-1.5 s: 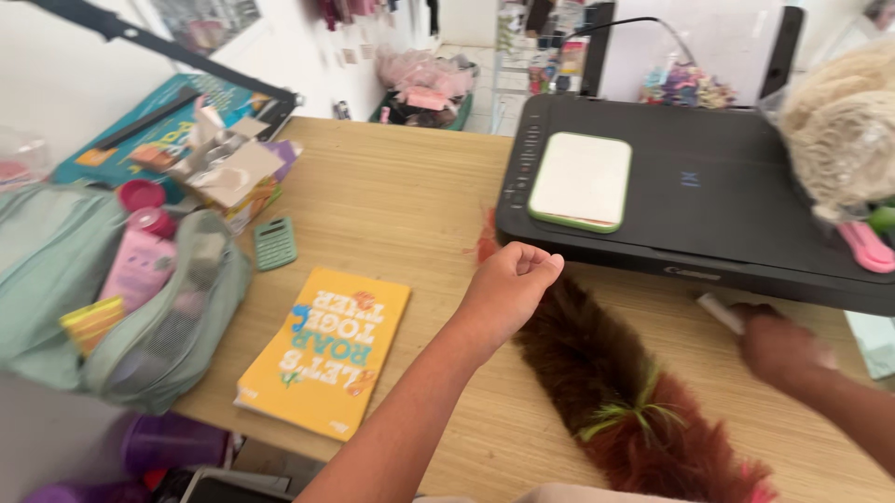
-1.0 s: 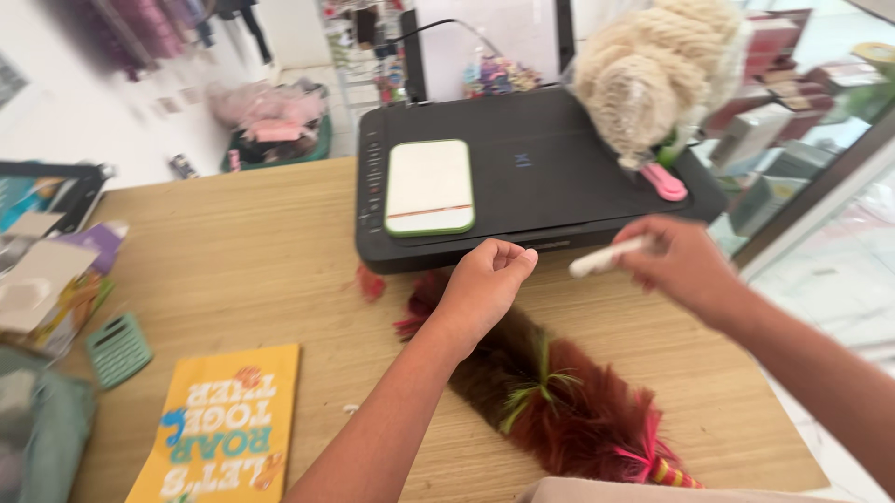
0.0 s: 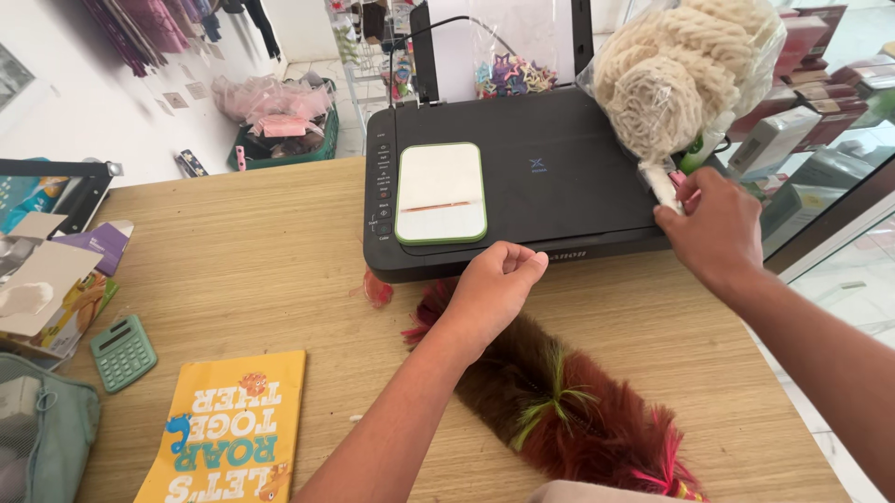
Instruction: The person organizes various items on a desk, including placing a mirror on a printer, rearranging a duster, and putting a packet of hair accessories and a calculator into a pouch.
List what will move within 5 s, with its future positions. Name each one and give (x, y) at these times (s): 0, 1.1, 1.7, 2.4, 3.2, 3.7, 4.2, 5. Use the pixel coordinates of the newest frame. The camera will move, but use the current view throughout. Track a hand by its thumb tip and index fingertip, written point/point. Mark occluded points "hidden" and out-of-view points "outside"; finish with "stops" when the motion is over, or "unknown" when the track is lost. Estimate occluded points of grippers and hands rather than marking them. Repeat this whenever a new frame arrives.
brown and red feather duster: (562, 400) (562, 400) (545, 402) (663, 431) (704, 423) (670, 428) (560, 458) (507, 447)
left hand: (543, 254)/(537, 263) (543, 273)/(536, 280) (492, 347)/(490, 349) (411, 412)/(418, 405) (434, 401)/(442, 397) (430, 414)/(437, 410) (329, 441)/(346, 428) (259, 366)/(272, 366)
right hand: (659, 210)/(686, 201) (674, 219)/(704, 208) (625, 495)/(614, 446) outside outside outside outside outside/(592, 475)

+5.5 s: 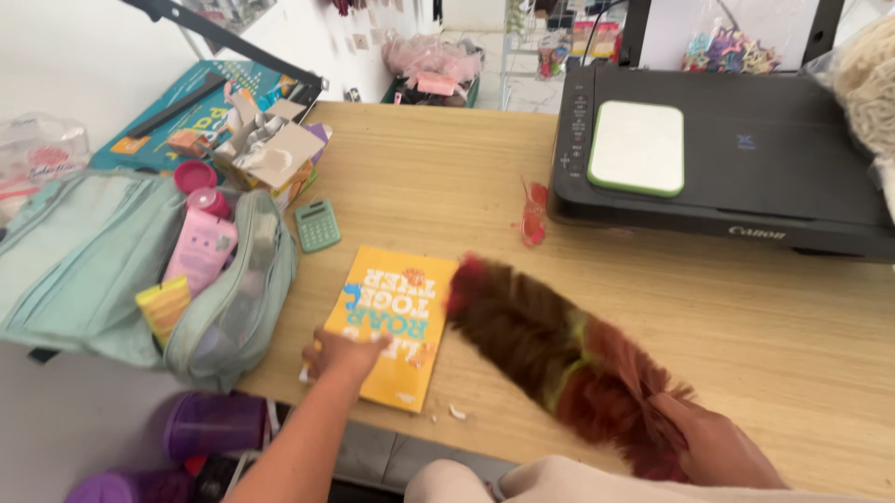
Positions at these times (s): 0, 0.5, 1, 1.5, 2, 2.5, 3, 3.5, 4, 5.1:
brown and red feather duster: (576, 367) (581, 355) (580, 355) (606, 353) (665, 364) (686, 357) (674, 343) (697, 353) stops
yellow notebook: (389, 321) (384, 332) (375, 283) (526, 72) (773, 136) (800, 128) (810, 121) stops
clear packet of star hair clips: (731, 46) (731, 46) (731, 46) (731, 46) (731, 46) (731, 46) (731, 46) (731, 46) (731, 46) (815, 53)
left hand: (388, 346)/(316, 335) (367, 365)/(302, 360) (324, 280)/(319, 274) (448, 96)/(444, 85) (702, 148)/(711, 132) (750, 152)/(733, 152) (782, 93)/(751, 96) outside outside (790, 22)/(698, 39)
right hand: (676, 441)/(655, 406) (649, 425)/(643, 398) (646, 420)/(644, 404) (679, 416)/(678, 407) (752, 433)/(745, 418) (774, 431)/(765, 411) (765, 408)/(756, 374) (852, 205)/(859, 204) (792, 21)/outside outside

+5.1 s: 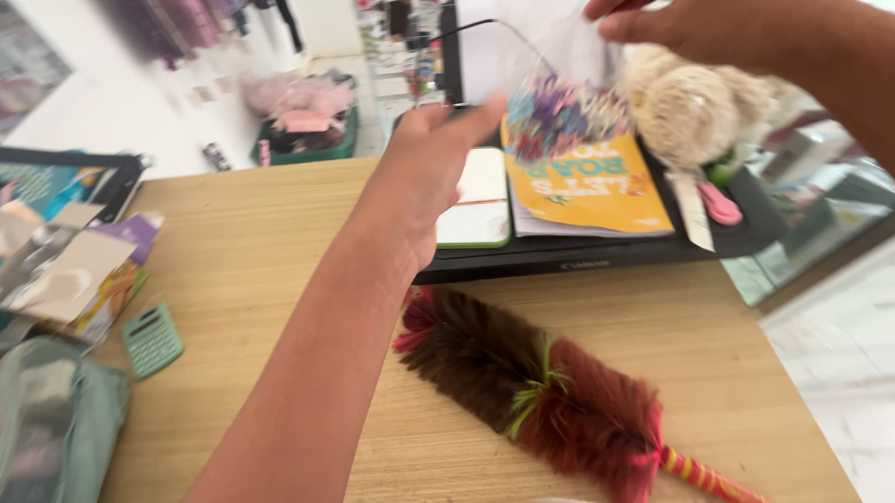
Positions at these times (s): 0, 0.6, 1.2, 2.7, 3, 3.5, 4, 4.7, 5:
clear packet of star hair clips: (565, 105) (539, 270) (565, 289) (484, 298) (503, 297) (492, 316) (489, 320) (375, 347) (221, 345)
left hand: (496, 107)/(451, 109) (538, 294)/(517, 245) (520, 240)/(536, 247) (420, 256)/(449, 231) (400, 251)/(410, 254) (411, 294)/(395, 297) (427, 274)/(407, 277) (325, 371)/(352, 354) (173, 395)/(202, 365)
right hand: (602, 28)/(595, 21) (594, 230)/(583, 205) (618, 253)/(614, 257) (527, 251)/(490, 210) (551, 244)/(527, 236) (565, 234)/(540, 265) (529, 292)/(515, 247) (403, 333)/(378, 273) (274, 326)/(286, 252)

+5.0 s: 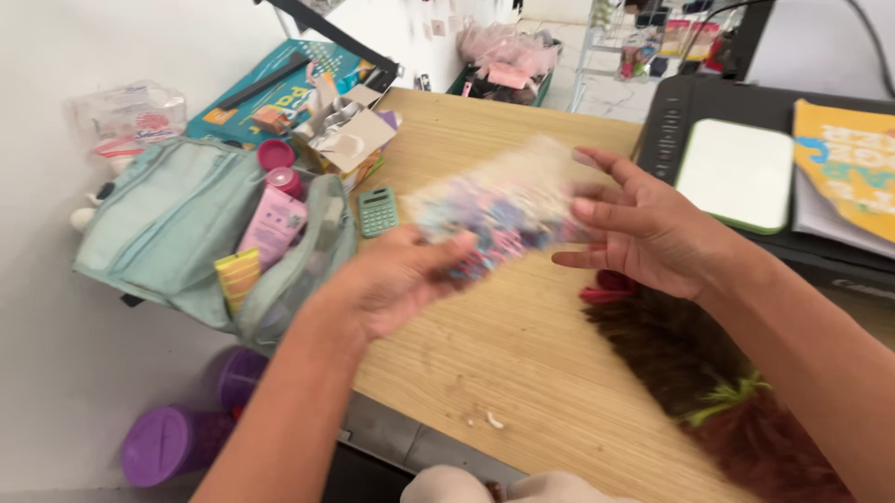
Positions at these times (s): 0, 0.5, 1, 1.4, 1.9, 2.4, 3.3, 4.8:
clear packet of star hair clips: (496, 217) (242, 220) (262, 240) stops
pink sunglasses: (591, 209) (591, 209) (591, 209) (591, 209) (591, 209) (591, 209) (592, 221) (558, 189)
left hand: (463, 238)/(473, 229) (251, 252)/(226, 231) (260, 278)/(225, 275) (266, 277)/(205, 280) (256, 279)/(216, 280) (378, 197)/(332, 163) (597, 261)/(581, 247) (618, 223)/(561, 172)
right hand: (579, 208)/(571, 157) (464, 203)/(471, 179) (428, 218)/(429, 205) (442, 229)/(441, 219) (482, 234)/(473, 225) (553, 240)/(541, 228) (802, 358)/(773, 329) (789, 275)/(748, 248)

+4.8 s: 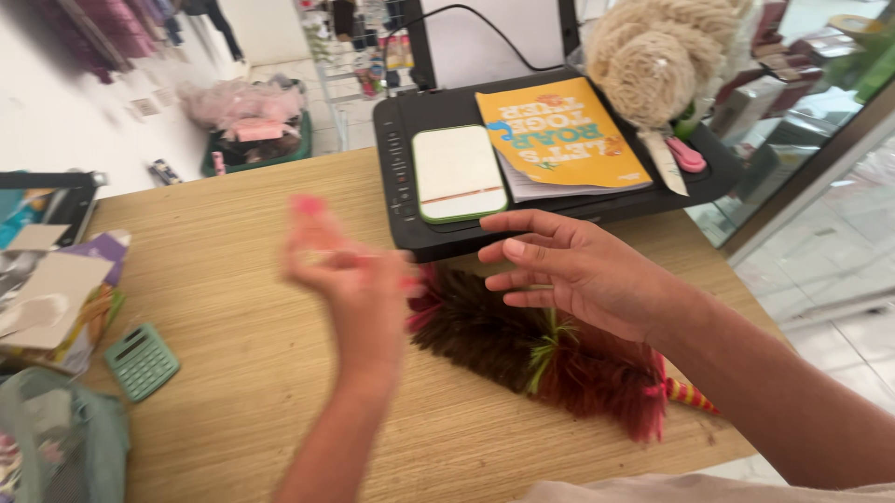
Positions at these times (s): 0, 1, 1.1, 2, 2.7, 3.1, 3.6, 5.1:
brown and red feather duster: (557, 352) (557, 352) (557, 352) (552, 358) (413, 349) (416, 346) (417, 348) (434, 359)
pink sunglasses: (329, 240) (615, 82) (619, 72) (597, 114) stops
mint green calculator: (141, 362) (141, 362) (141, 362) (141, 362) (141, 362) (133, 345) (217, 351) (516, 290)
left hand: (386, 255)/(314, 230) (493, 190)/(488, 208) (475, 203)/(474, 218) (383, 277)/(394, 282) (191, 347)/(174, 362) (203, 363)/(152, 357) (256, 372)/(197, 359) (482, 282)/(499, 274)
right hand: (515, 246)/(488, 230) (637, 133)/(636, 131) (639, 117)/(642, 114) (609, 429)/(588, 370) (465, 380)/(446, 351) (466, 381)/(448, 351) (465, 384)/(453, 352) (556, 285)/(526, 295)

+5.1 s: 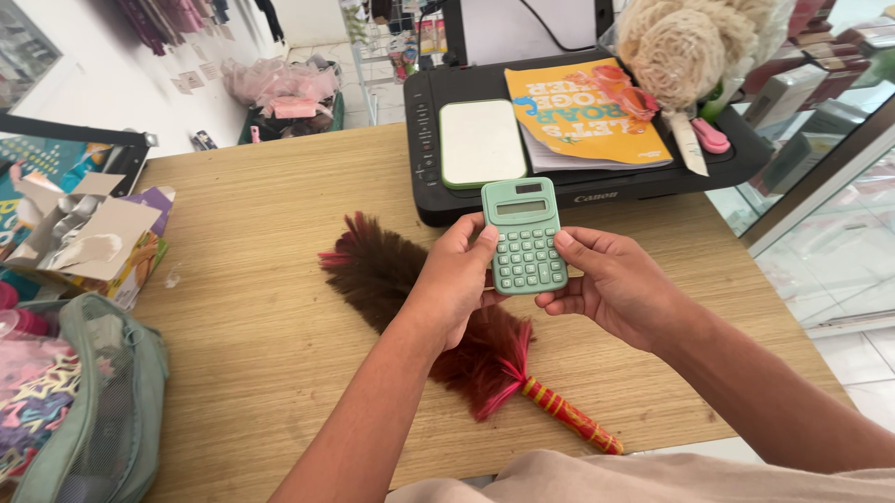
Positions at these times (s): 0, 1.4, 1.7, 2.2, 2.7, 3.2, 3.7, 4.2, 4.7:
clear packet of star hair clips: (36, 405) (36, 405) (36, 405) (36, 405) (22, 366) outside stops
mint green calculator: (524, 235) (586, 109) (590, 105) (561, 111) (561, 111) hidden hidden hidden hidden
mint green toiletry pouch: (77, 398) (77, 398) (77, 398) (77, 398) (77, 398) (77, 398) outside outside outside
left hand: (492, 229)/(510, 226) (444, 247)/(448, 249) (407, 266)/(409, 261) outside (57, 399)/(40, 387) outside outside outside outside
right hand: (563, 235)/(534, 246) (614, 123)/(635, 96) (585, 120)/(624, 79) (429, 158)/(453, 108) (364, 195)/(380, 156) (286, 237)/(298, 198) (248, 268)/(256, 234) (156, 393)/(160, 370) (88, 417)/(119, 393)

